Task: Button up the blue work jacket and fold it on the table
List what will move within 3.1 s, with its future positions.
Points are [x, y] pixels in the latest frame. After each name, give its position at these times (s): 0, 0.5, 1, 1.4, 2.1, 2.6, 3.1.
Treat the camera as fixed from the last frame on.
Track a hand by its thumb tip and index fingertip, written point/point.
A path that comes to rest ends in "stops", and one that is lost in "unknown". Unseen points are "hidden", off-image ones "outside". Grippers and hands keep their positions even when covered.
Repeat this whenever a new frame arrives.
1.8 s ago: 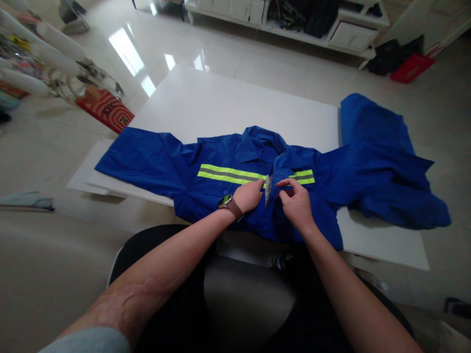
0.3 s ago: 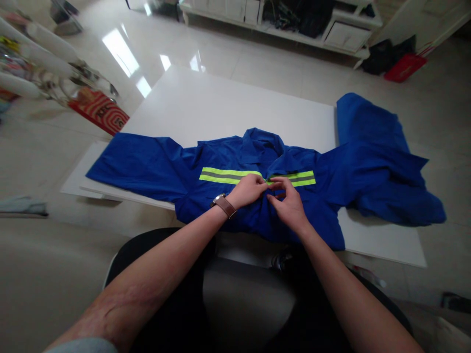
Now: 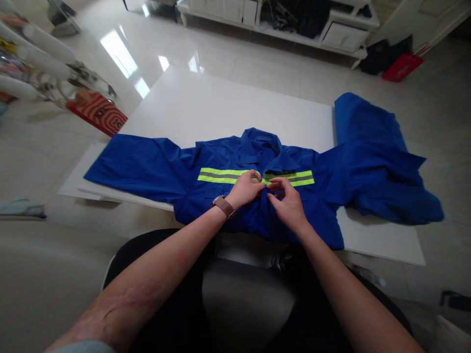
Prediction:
left hand: [262, 186]/[261, 181] [262, 186]/[262, 179] [262, 191]/[262, 178] [262, 189]/[263, 179] [254, 186]/[257, 180] [242, 188]/[245, 180] [245, 197]/[249, 178]
right hand: [268, 193]/[268, 183] [270, 192]/[268, 186] [270, 193]/[267, 190] [268, 193]/[263, 186] [288, 172]/[287, 172] [287, 135]/[289, 135] [259, 158]/[255, 145]

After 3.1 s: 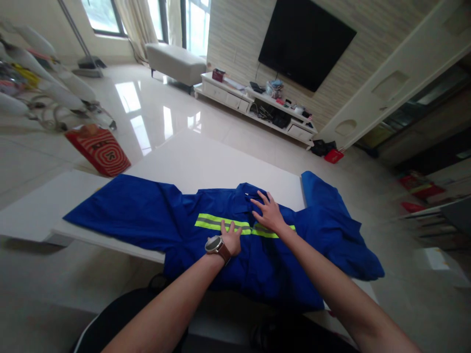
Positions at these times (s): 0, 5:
blue work jacket with reflective stripes: [252, 248] [238, 225]
left hand: [240, 249]/[243, 229] [163, 127]/[169, 126]
right hand: [254, 213]/[251, 201] [283, 228]/[281, 219]

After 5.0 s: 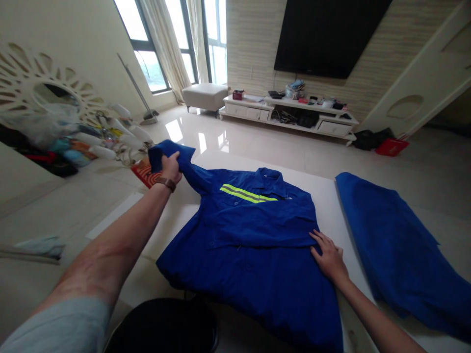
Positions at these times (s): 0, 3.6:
blue work jacket with reflective stripes: [254, 240] [272, 271]
left hand: [180, 153]/[184, 151] [201, 199]/[196, 188]
right hand: [313, 245]/[309, 233] [398, 265]/[404, 252]

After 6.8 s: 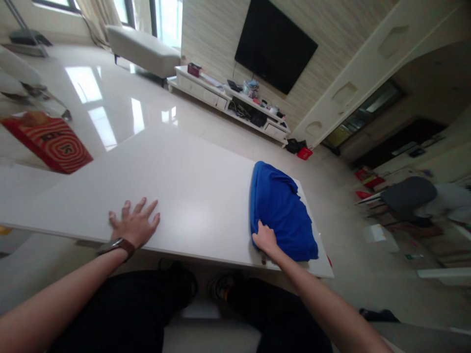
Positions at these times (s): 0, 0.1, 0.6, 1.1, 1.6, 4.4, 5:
blue work jacket with reflective stripes: [283, 213] [273, 209] [246, 202] [205, 164] [161, 150] [318, 258] [311, 317]
folded lighter blue work garment: [255, 201] [244, 200] [213, 199] hidden hidden [127, 157] [127, 157]
left hand: [157, 214]/[155, 202] [157, 214]/[155, 202] [157, 215]/[156, 201] [156, 215]/[156, 201] [157, 215]/[157, 201] [247, 239]/[232, 229] unknown
right hand: [255, 234]/[259, 220] [242, 236]/[249, 220] [240, 239]/[246, 218] [189, 190]/[201, 176] [142, 182]/[158, 167] outside outside/[409, 342]

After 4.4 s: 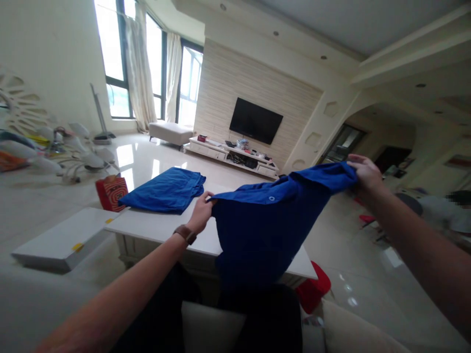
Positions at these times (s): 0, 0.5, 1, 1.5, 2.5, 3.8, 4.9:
blue work jacket with reflective stripes: [265, 226] [242, 225] [228, 242] [271, 133] [237, 232] [240, 222] [240, 222]
left hand: [220, 199]/[216, 199] [214, 172]/[213, 173] [187, 181]/[186, 179] [223, 108]/[221, 109] [194, 239]/[195, 236] [185, 224]/[184, 219] [187, 224]/[184, 219]
right hand: [346, 163]/[348, 157] [319, 262]/[307, 255] [294, 219]/[295, 217] unknown

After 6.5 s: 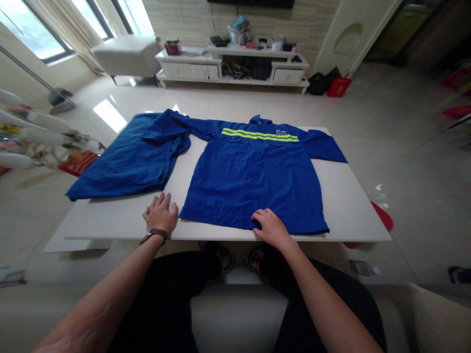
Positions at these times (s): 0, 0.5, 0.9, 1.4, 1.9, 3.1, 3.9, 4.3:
right hand: [255, 228]/[252, 221] [254, 225]/[251, 221] [255, 221]/[251, 221] [260, 218]/[255, 215] [258, 223]/[255, 220] stops

